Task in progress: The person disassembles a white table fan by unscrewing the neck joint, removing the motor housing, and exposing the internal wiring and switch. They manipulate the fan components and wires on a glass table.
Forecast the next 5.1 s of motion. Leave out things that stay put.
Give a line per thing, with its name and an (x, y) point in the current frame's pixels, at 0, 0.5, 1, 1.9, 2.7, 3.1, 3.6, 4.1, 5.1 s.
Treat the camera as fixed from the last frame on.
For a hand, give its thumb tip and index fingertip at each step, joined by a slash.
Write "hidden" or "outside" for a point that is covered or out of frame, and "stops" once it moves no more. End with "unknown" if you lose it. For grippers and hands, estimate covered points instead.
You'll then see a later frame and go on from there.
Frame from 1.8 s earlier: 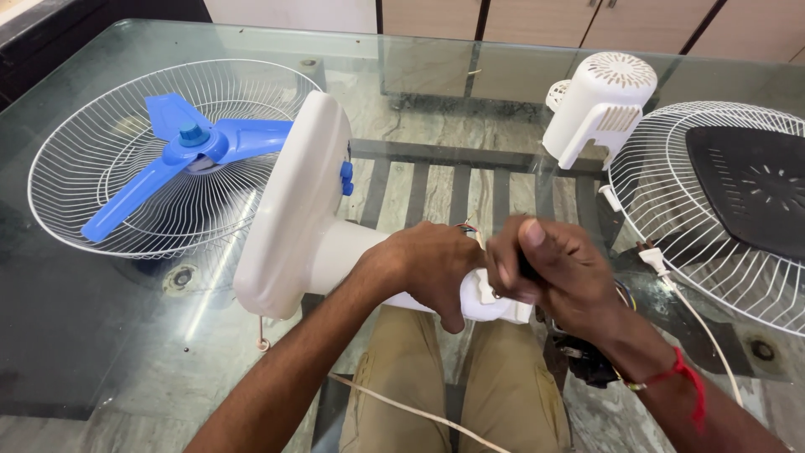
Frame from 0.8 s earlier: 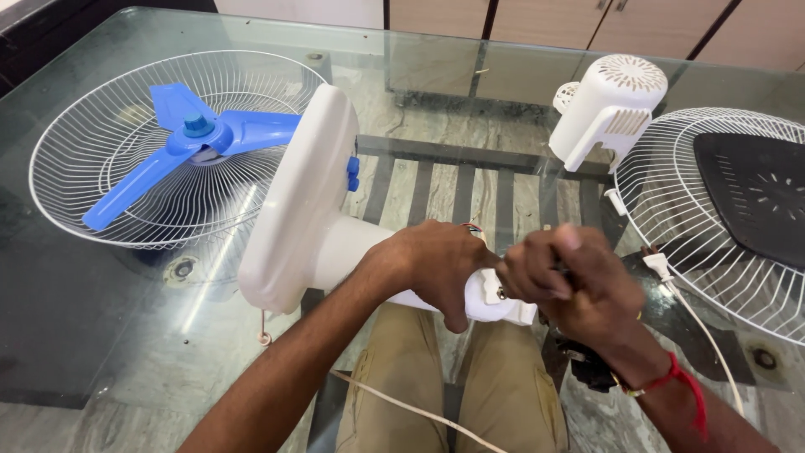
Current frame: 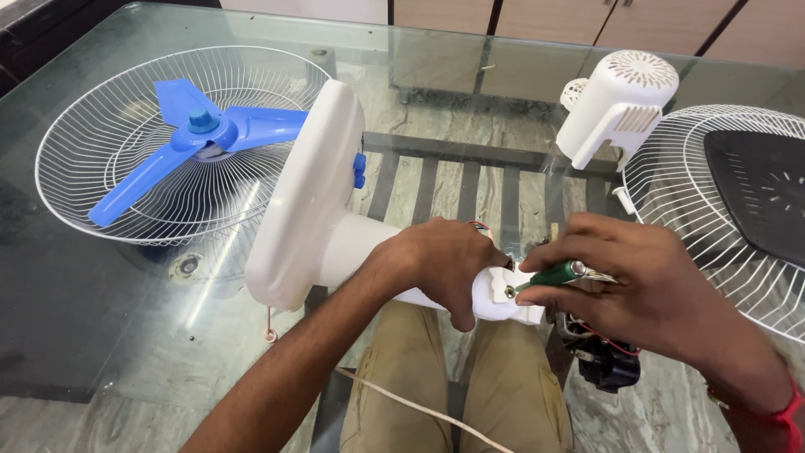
left hand: (459, 325)/(487, 284) (456, 322)/(475, 290) (459, 322)/(479, 286) (458, 326)/(481, 286) (459, 326)/(486, 287) (459, 325)/(490, 282) (457, 325)/(458, 297) (456, 323)/(482, 287) (456, 325)/(479, 289)
right hand: (529, 307)/(526, 271) (536, 303)/(516, 265) (543, 292)/(537, 240) (581, 288)/(534, 269) (535, 315)/(527, 264) (532, 300)/(520, 236) (544, 283)/(543, 269) (566, 328)/(589, 316) (600, 249)/(549, 282)

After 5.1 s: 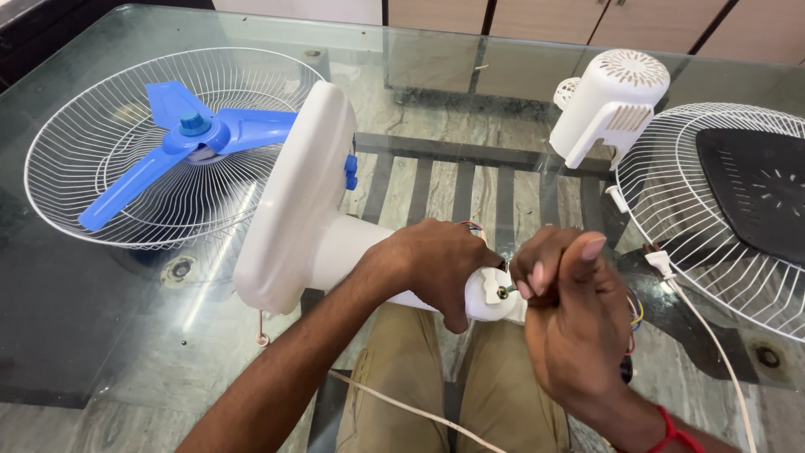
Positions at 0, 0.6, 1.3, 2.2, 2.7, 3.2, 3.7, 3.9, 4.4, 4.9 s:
green screwdriver: (535, 284) (529, 286) (535, 285) (531, 280) (533, 280) (534, 280) (541, 262) (544, 276) (538, 264) (541, 275)
left hand: (451, 324)/(474, 288) (447, 323)/(476, 283) (449, 323)/(481, 287) (449, 325)/(476, 288) (446, 323)/(472, 291) (452, 327)/(484, 289) (453, 326)/(483, 290) (455, 326)/(493, 273) (451, 326)/(480, 285) (486, 318)/(541, 200)
right hand: (593, 246)/(542, 280) (556, 282)/(592, 304) (573, 247)/(557, 300) (584, 225)/(555, 284) (542, 254)/(574, 301) (516, 255)/(539, 273) (506, 282)/(525, 258) (519, 298)/(528, 271) (535, 286)/(536, 228) (536, 298)/(563, 252)

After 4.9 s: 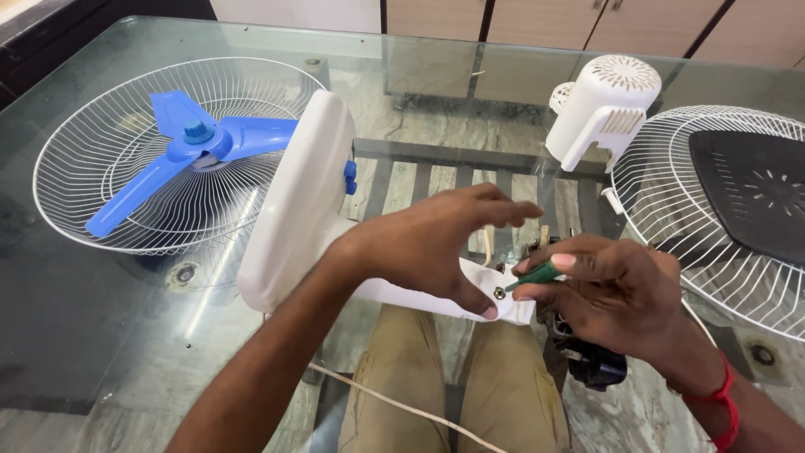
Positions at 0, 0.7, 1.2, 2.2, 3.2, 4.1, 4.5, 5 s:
left hand: (484, 318)/(535, 203) (500, 287)/(561, 193) (514, 299)/(567, 203) (523, 304)/(580, 208) (499, 329)/(560, 217) (492, 314)/(492, 290) (492, 318)/(489, 291) (490, 317)/(482, 289)
right hand: (532, 298)/(556, 253) (528, 305)/(551, 257) (535, 299)/(551, 277) (537, 294)/(551, 253) (562, 284)/(554, 254) (551, 280)/(554, 250) (543, 276)/(545, 242) (556, 268)/(548, 230)

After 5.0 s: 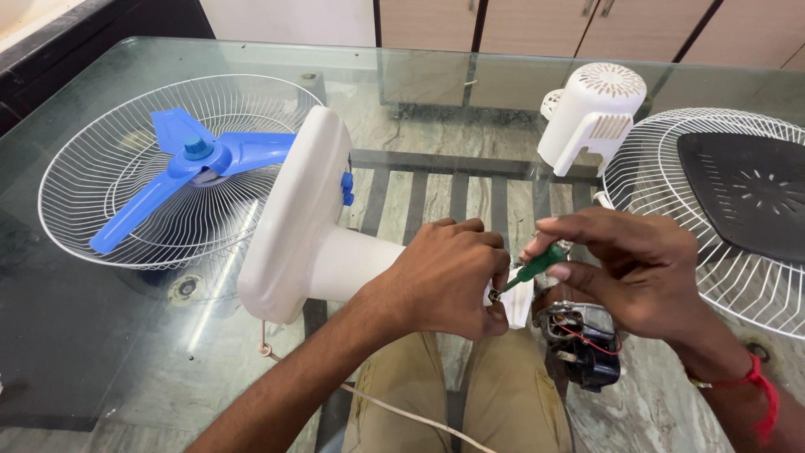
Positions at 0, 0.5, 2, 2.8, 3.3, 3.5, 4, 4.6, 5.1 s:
green screwdriver: (535, 266) (595, 219) (530, 309) (526, 319) (533, 311) (532, 315) (680, 261) (704, 221) (644, 250)
long metal bolt: (494, 296) (496, 296) hidden (501, 296) (502, 292) (502, 292) (584, 247) (609, 194) (560, 223)
left hand: (489, 320)/(482, 292) (478, 331)/(489, 276) (480, 333)/(484, 281) (482, 333)/(485, 282) (483, 331)/(488, 279) (484, 332)/(491, 278) (483, 334)/(495, 276) (573, 275)/(560, 216) (545, 197)/(547, 185)
right hand: (552, 270)/(542, 233) (608, 231)/(596, 183) (503, 308)/(506, 294) (498, 311)/(522, 262) (506, 312)/(528, 255) (509, 309)/(523, 257) (616, 263)/(607, 228) (648, 198)/(724, 153) (579, 242)/(595, 206)

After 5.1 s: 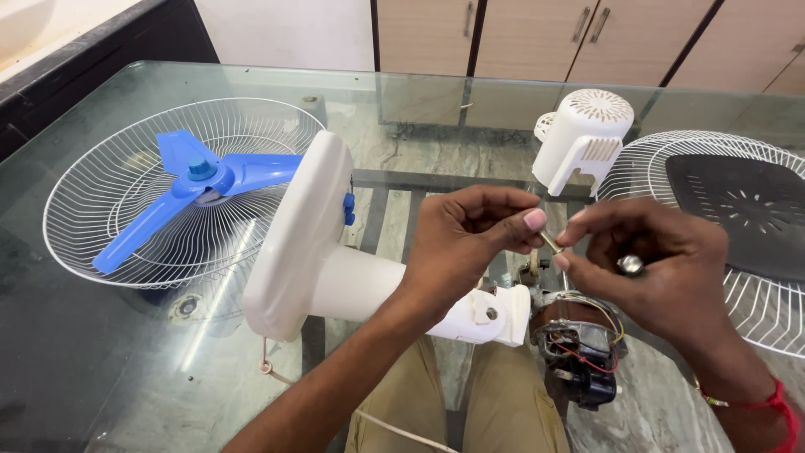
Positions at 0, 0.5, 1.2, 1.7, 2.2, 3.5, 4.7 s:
green screwdriver: (628, 266) (631, 264) (637, 235) (631, 245) (653, 229) (550, 328) (633, 312)
long metal bolt: (548, 240) (559, 229) (620, 251) (602, 242) (606, 244) (597, 245) (597, 245)
left hand: (534, 216)/(535, 204) (544, 244)/(533, 206) (442, 339)/(458, 294) stops
right hand: (567, 258)/(580, 224) (603, 260)/(579, 240) (609, 242)/(608, 232) (614, 256)/(607, 248) (620, 242)/(618, 221) (550, 355)/(537, 320) (617, 307)/(622, 277)

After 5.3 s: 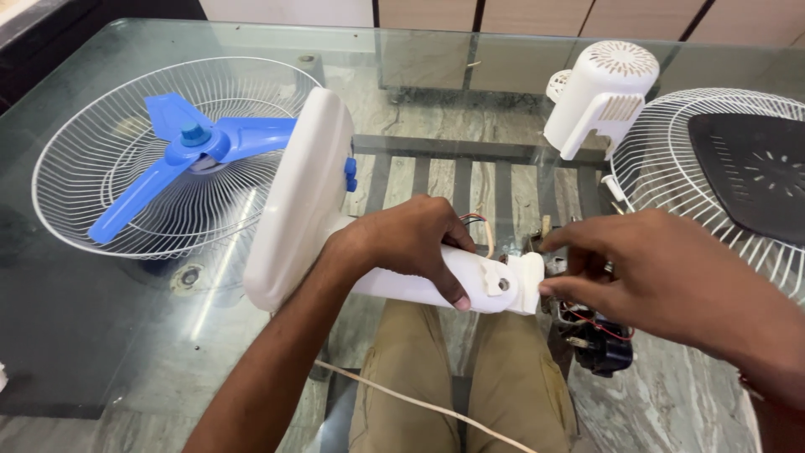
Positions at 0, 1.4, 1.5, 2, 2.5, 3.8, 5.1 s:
left hand: (456, 308)/(468, 263) (450, 336)/(455, 274) (448, 333)/(455, 273) (443, 337)/(451, 280) (443, 338)/(455, 281) stops
right hand: (540, 292)/(547, 247) (483, 301)/(503, 272) (485, 300)/(503, 272) (505, 298)/(490, 271) (480, 301)/(501, 274) (490, 304)/(505, 275) (498, 291)/(474, 277)

